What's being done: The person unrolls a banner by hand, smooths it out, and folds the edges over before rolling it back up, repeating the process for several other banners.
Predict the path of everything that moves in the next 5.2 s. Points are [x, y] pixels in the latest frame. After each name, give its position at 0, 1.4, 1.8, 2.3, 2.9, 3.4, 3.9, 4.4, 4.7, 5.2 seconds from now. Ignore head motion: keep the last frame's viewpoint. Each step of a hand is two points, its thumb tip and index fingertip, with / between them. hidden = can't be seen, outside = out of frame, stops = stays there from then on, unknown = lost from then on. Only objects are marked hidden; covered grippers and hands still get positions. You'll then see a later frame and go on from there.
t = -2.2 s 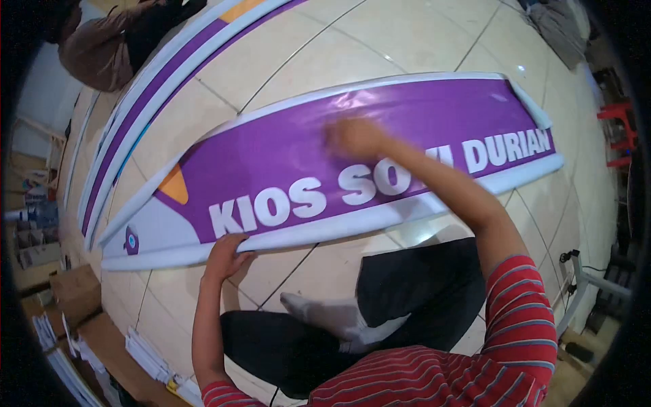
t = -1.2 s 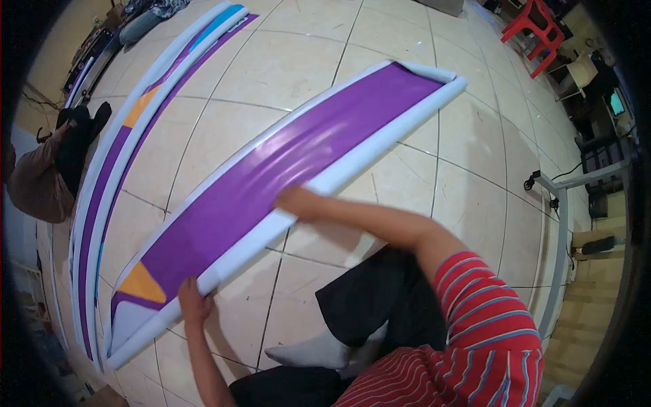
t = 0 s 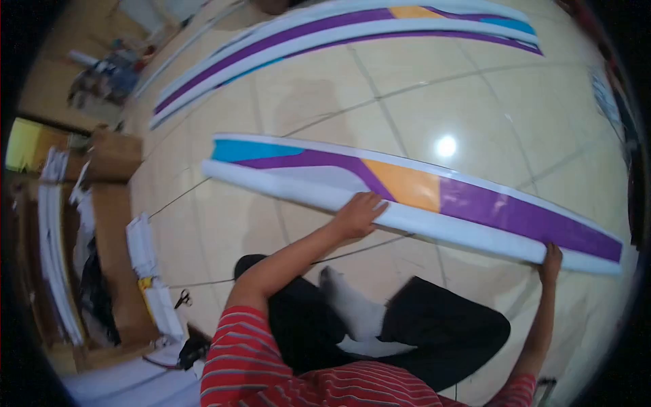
purple "KIOS ... DURIAN" banner: [448, 206] [454, 120] [502, 111] [584, 138] [627, 170] [593, 79] [555, 32] [574, 39] [562, 30] outside
left hand: [373, 226]/[387, 203] [292, 220]/[287, 196] [426, 170]/[421, 146] [453, 248]/[453, 223] [434, 261]/[437, 237] [465, 238]/[469, 214] [465, 239]/[467, 216] [466, 237]/[471, 213] [466, 238]/[464, 216] [455, 193]/[460, 176]
right hand: [540, 262]/[550, 243] [477, 140]/[498, 128] [438, 213]/[462, 200] [471, 227]/[495, 217] [515, 299]/[531, 284] [524, 219]/[534, 193] [523, 122]/[531, 107] [523, 223]/[532, 201] [550, 106]/[568, 103] [511, 83]/[520, 78]

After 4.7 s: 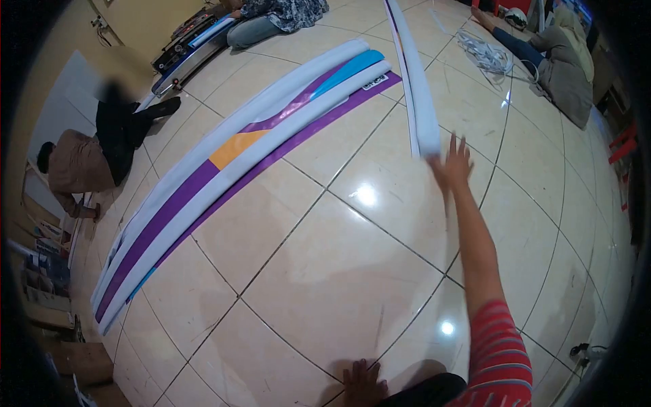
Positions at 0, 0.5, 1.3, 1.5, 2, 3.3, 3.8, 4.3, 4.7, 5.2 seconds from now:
purple "KIOS ... DURIAN" banner: [406, 43] [348, 5] stops
purple "KEDAY SEBLAK SI KEMBAR" banner: [216, 188] [216, 188] [207, 242] [221, 270] [260, 348] [250, 347] [296, 361] [330, 347] [352, 322] [386, 297]
left hand: [386, 382]/[375, 364] [353, 353]/[350, 338] [290, 277]/[267, 260] [293, 287]/[276, 274] [236, 405]/[223, 404] [195, 374]/[180, 372] outside/[247, 406] outside/[293, 397] outside/[291, 398] [303, 400]/[286, 386]
right hand: [431, 159]/[454, 134] [367, 176]/[378, 157] [249, 207]/[237, 183] [269, 251]/[257, 222] [450, 330]/[452, 305] [311, 385]/[292, 381] [356, 387]/[340, 382] [334, 362]/[327, 343] [291, 315]/[296, 301] [290, 313]/[296, 303]

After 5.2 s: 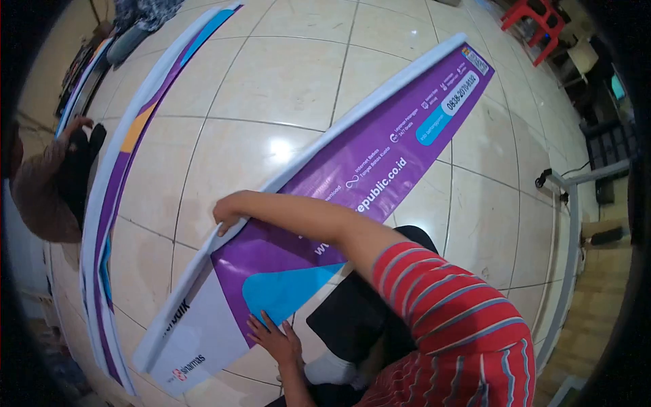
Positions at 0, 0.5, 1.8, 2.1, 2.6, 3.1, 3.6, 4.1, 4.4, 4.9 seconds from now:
purple "KEDAY SEBLAK SI KEMBAR" banner: [315, 198] [315, 183] [299, 231] [306, 227] [312, 205] [318, 186] [311, 180] [311, 167] [293, 180] [273, 225]
left hand: [286, 323]/[261, 314] [288, 322]/[264, 307] [233, 332]/[228, 326] [227, 338]/[224, 330] [197, 347]/[198, 345] [186, 332]/[185, 338] [219, 308]/[210, 293] [228, 292]/[221, 282] [206, 310]/[201, 305] [250, 321]/[234, 307]
right hand: [225, 234]/[227, 223] [229, 230]/[219, 225] [240, 317]/[238, 313] [246, 328]/[238, 319] [310, 263]/[305, 258] [270, 303]/[252, 300] [234, 281]/[232, 273] [235, 270]/[233, 262] [295, 245]/[282, 237] [284, 274]/[268, 267]

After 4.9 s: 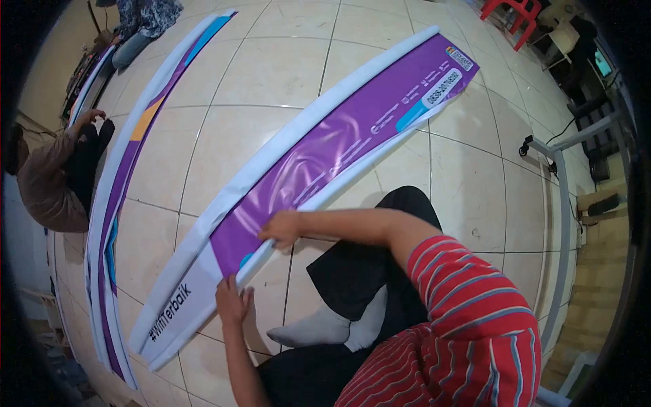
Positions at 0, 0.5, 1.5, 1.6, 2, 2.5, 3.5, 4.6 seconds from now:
purple "KEDAY SEBLAK SI KEMBAR" banner: [270, 203] [261, 230] [286, 207] [279, 217] [267, 225] [230, 259] [240, 270] [240, 302]
left hand: [246, 290]/[232, 277] [201, 365]/[186, 357] [308, 262]/[310, 249] [309, 266]/[310, 252] [294, 243]/[285, 241] [285, 220]/[276, 217] [214, 340]/[203, 328] [227, 361]/[215, 349]
right hand: [277, 245]/[264, 239] [391, 174]/[381, 166] [431, 101]/[430, 101] [428, 98]/[427, 96] [380, 161]/[366, 154] [332, 185]/[310, 178] [370, 142]/[358, 135] [247, 250]/[234, 254]

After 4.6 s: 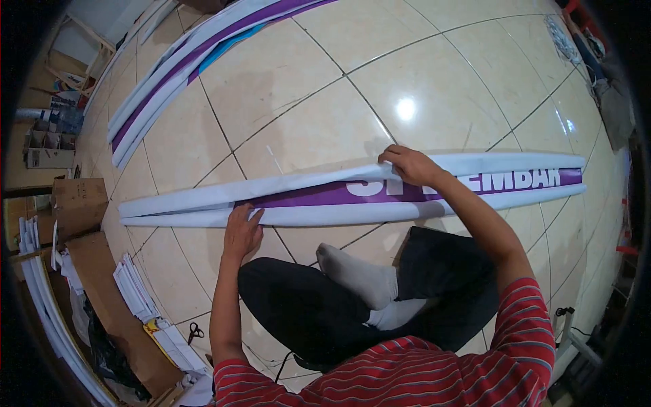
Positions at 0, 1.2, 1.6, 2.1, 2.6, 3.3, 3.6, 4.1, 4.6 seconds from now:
purple "KEDAY SEBLAK SI KEMBAR" banner: [341, 195] [336, 132] [367, 126] [412, 123] [418, 104] [385, 96] [374, 125] [383, 138] [367, 140]
left hand: [258, 229]/[262, 209] [261, 207]/[262, 198] [250, 220]/[254, 201] [251, 203]/[249, 180] [252, 182]/[253, 157] [265, 153]/[267, 132] [296, 197]/[296, 181] [186, 157]/[168, 143] [308, 202]/[309, 177]
right hand: [398, 164]/[384, 156] [360, 53]/[363, 43] [440, 208]/[431, 188] [457, 183]/[456, 167] [438, 158]/[434, 148] [430, 141]/[421, 127] [497, 168]/[493, 151] [512, 184]/[513, 168] [449, 185]/[442, 169]

